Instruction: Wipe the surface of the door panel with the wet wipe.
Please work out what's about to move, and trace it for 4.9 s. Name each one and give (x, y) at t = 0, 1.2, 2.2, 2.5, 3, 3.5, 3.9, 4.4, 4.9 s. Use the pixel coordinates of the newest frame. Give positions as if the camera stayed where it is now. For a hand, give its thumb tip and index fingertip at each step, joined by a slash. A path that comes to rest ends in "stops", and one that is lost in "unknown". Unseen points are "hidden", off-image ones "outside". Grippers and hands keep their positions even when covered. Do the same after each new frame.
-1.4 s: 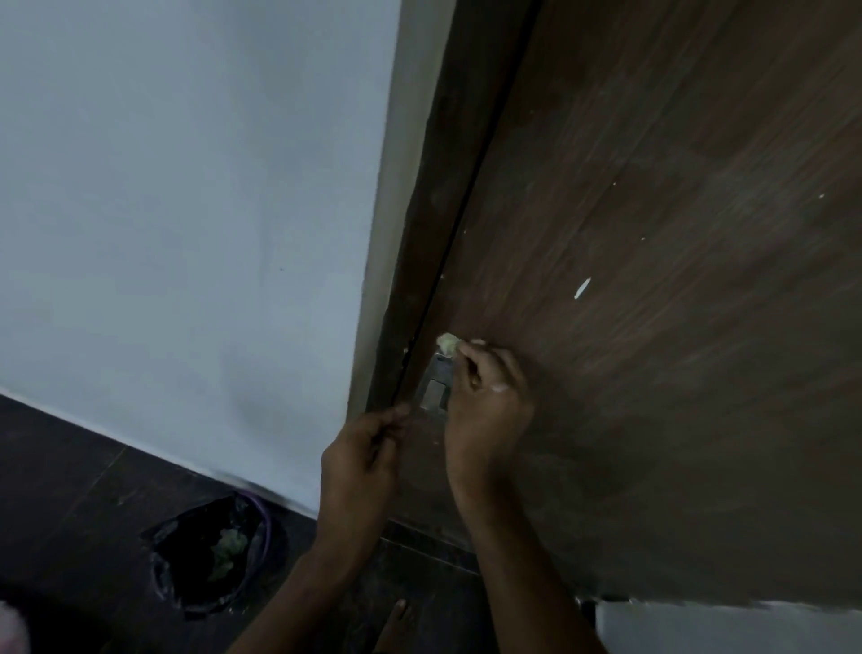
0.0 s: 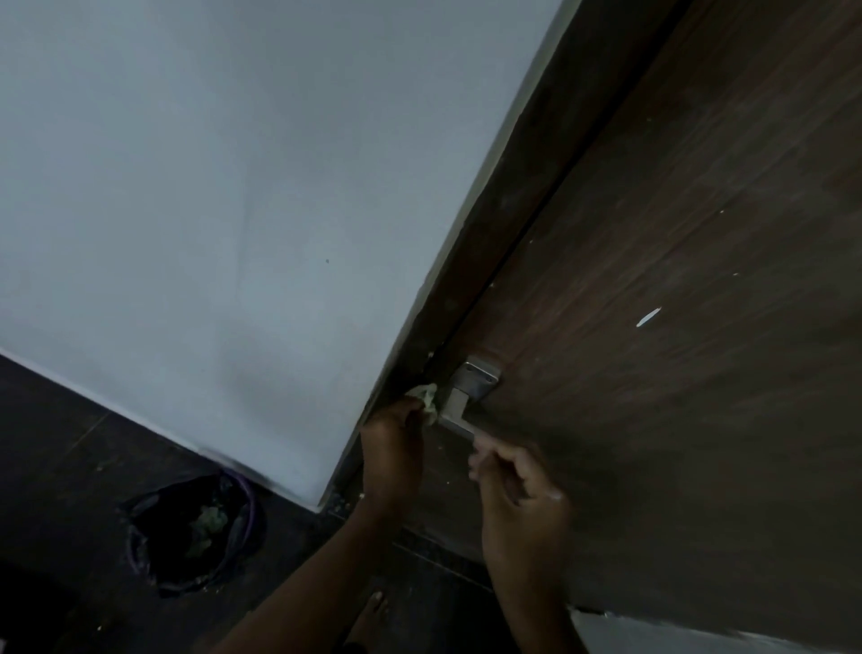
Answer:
crumpled pale green wet wipe: (424, 401) (412, 383) (489, 425) (486, 426) (507, 454) (518, 444) (544, 433) (511, 373) (489, 388)
left hand: (417, 418)/(425, 404) (408, 404)/(406, 388) (469, 440)/(476, 448) (473, 447)/(482, 436) (437, 461)/(465, 465) (405, 436)/(424, 437) (407, 439)/(433, 435) (413, 401)/(444, 397) (397, 418)/(424, 413)
right hand: (482, 455)/(475, 436) (468, 501)/(458, 497) (493, 461)/(489, 452) (487, 446)/(481, 447) (498, 463)/(500, 463) (511, 450)/(513, 451) (539, 441)/(537, 441) (513, 376)/(523, 380) (495, 382)/(499, 381)

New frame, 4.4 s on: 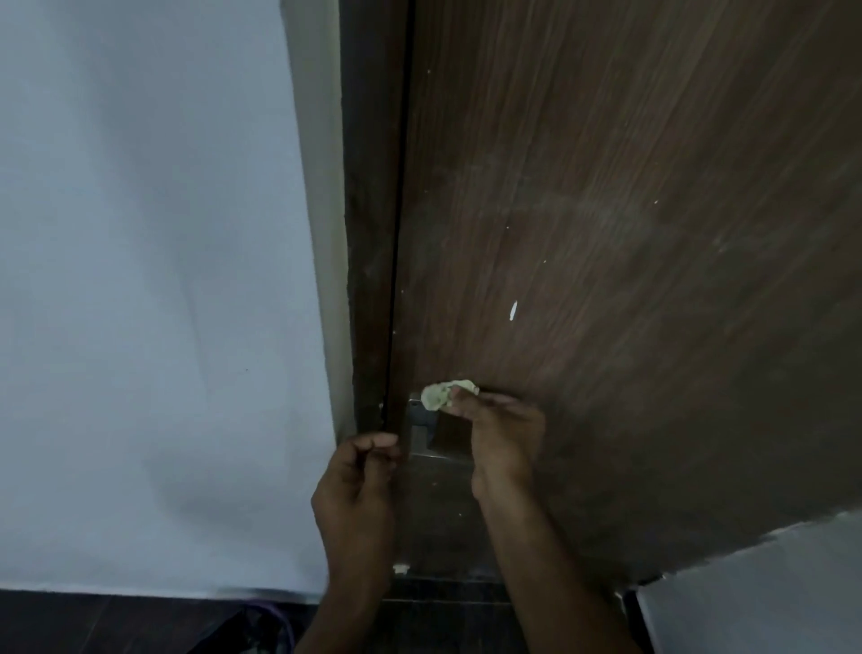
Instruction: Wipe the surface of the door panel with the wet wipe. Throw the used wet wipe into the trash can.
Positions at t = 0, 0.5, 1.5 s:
crumpled pale green wet wipe: (447, 394) (433, 413) outside
left hand: (372, 452)/(393, 437) (366, 472)/(386, 458) outside
right hand: (450, 395)/(458, 395) (436, 407)/(438, 405) outside

